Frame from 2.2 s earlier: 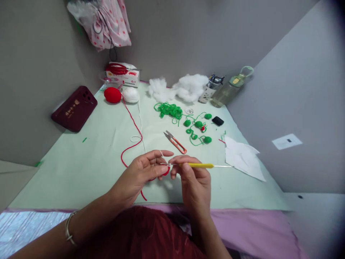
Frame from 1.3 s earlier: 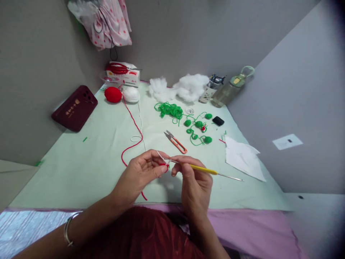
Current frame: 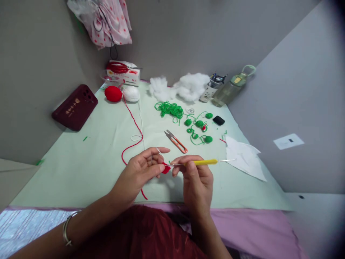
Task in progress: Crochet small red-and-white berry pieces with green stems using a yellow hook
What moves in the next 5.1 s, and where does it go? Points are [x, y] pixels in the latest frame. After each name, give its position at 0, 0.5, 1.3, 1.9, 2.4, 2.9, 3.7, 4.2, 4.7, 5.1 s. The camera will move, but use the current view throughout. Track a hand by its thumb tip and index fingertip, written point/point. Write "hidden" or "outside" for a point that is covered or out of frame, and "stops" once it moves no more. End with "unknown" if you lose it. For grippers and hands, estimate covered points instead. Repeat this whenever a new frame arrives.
yellow crochet hook: [204, 163] [209, 171] [206, 170] [200, 169] [206, 162] [183, 201] [199, 178] [204, 160] [192, 189] [200, 171]
left hand: [167, 165]/[169, 151] [167, 164]/[168, 153] [172, 163]/[172, 151] [170, 160]/[171, 147] [167, 162]/[170, 151] [171, 163]/[170, 149] [169, 157]/[171, 151] [170, 161]/[171, 150] [170, 159]/[170, 148] [173, 161]/[173, 150]
right hand: [189, 161]/[180, 164] [186, 167]/[177, 165] [182, 161]/[174, 160] [180, 161]/[173, 161] [188, 159]/[180, 161] [171, 175]/[162, 167] [179, 166]/[172, 161] [188, 158]/[180, 160] [174, 169]/[167, 163] [176, 164]/[169, 161]

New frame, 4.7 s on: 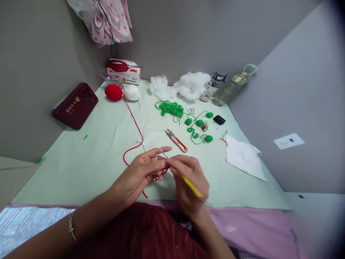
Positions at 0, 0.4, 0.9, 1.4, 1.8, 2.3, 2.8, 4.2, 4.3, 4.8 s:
yellow crochet hook: [192, 187] [201, 170] [200, 164] [207, 166] [198, 181] [202, 176] [208, 173] [195, 178] [196, 178] [208, 172]
right hand: [175, 168]/[167, 161] [176, 163]/[169, 160] [183, 158]/[176, 158] [187, 162]/[178, 161] [177, 166]/[170, 161] [180, 167]/[173, 164] [184, 168]/[176, 165] [178, 164]/[172, 159] [178, 165]/[171, 161] [187, 163]/[179, 162]

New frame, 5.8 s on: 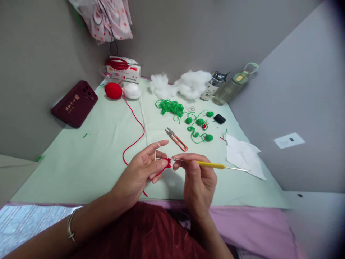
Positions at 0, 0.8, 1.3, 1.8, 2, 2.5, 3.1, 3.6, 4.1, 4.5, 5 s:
yellow crochet hook: [209, 165] [207, 166] [211, 164] [207, 159] [210, 167] [203, 180] [211, 173] [211, 174] [214, 170] [182, 189] [204, 163]
red-and-white crochet berry piece: [169, 163] [167, 164] [163, 157] [167, 163] [165, 162] [168, 162] [165, 160] [165, 161] [164, 158] [164, 164] [168, 163]
left hand: [174, 159]/[170, 142] [171, 157]/[171, 146] [168, 154]/[170, 148] [169, 159]/[172, 151] [168, 158]/[171, 150] [172, 159]/[171, 147] [169, 155]/[171, 147] [168, 155]/[169, 149] [169, 155]/[171, 148] [172, 158]/[173, 149] [170, 159]/[173, 152]
right hand: [191, 160]/[183, 159] [187, 160]/[179, 160] [188, 159]/[180, 158] [192, 158]/[182, 158] [190, 162]/[180, 160] [179, 167]/[171, 162] [187, 165]/[179, 159] [187, 165]/[177, 163] [186, 163]/[177, 159] [174, 167]/[167, 160] [184, 158]/[176, 157]

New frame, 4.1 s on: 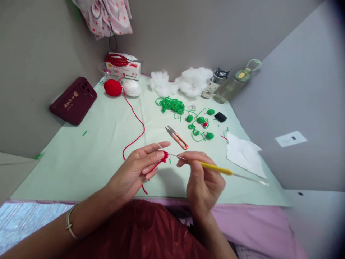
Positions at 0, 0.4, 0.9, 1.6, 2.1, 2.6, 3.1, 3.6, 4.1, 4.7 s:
yellow crochet hook: [216, 168] [183, 188] [206, 162] [209, 175] [213, 168] [184, 188] [204, 162] [211, 159] [198, 191] [211, 169]
red-and-white crochet berry piece: [165, 156] [165, 163] [169, 161] [166, 162] [164, 156] [165, 163] [168, 161] [167, 161] [169, 161] [164, 156]
right hand: [187, 161]/[178, 158] [175, 165]/[167, 159] [185, 156]/[177, 155] [184, 167]/[175, 160] [189, 161]/[180, 157] [175, 165]/[168, 158] [182, 156]/[175, 155] [193, 157]/[183, 157] [176, 169]/[168, 162] [190, 161]/[181, 158]

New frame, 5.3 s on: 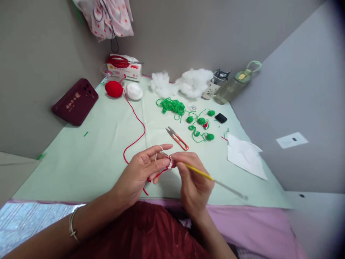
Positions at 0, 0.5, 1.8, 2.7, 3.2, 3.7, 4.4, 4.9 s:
yellow crochet hook: [199, 172] [204, 164] [209, 165] [206, 160] [202, 159] [204, 161] [207, 160] [209, 162]
red-and-white crochet berry piece: [170, 163] [166, 163] [163, 162] [167, 165] [169, 165] [170, 167] [167, 166] [166, 166]
left hand: [173, 158]/[173, 147] [168, 157]/[171, 150] [168, 157]/[165, 158] [170, 160]/[167, 159] [173, 161]/[167, 142] [175, 165]/[172, 152] [170, 159]/[168, 160] [170, 158]/[167, 160]
right hand: [177, 163]/[170, 160] [186, 158]/[178, 158] [188, 159]/[180, 159] [189, 157]/[182, 157] [185, 157]/[178, 158] [186, 157]/[178, 156] [192, 154]/[184, 154] [193, 156]/[185, 158]

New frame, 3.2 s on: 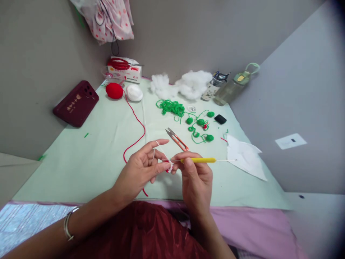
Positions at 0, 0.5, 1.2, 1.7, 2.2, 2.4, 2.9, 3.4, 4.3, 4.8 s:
yellow crochet hook: [202, 160] [204, 162] [207, 161] [208, 163] [217, 170] [216, 170] [213, 169] [211, 170] [204, 167] [200, 167]
left hand: [174, 162]/[168, 143] [175, 166]/[172, 153] [171, 160]/[168, 161] [171, 159]/[168, 161] [171, 159]/[168, 163] [171, 158]/[168, 162] [169, 158]/[167, 162] [170, 159]/[167, 163] [171, 161]/[167, 165] [172, 159]/[171, 150]
right hand: [186, 158]/[178, 159] [186, 158]/[178, 157] [192, 155]/[184, 155] [193, 157]/[185, 159] [197, 160]/[191, 158] [195, 163]/[189, 161] [193, 162]/[185, 161] [191, 163]/[183, 162] [184, 162]/[176, 161] [179, 161]/[174, 161]

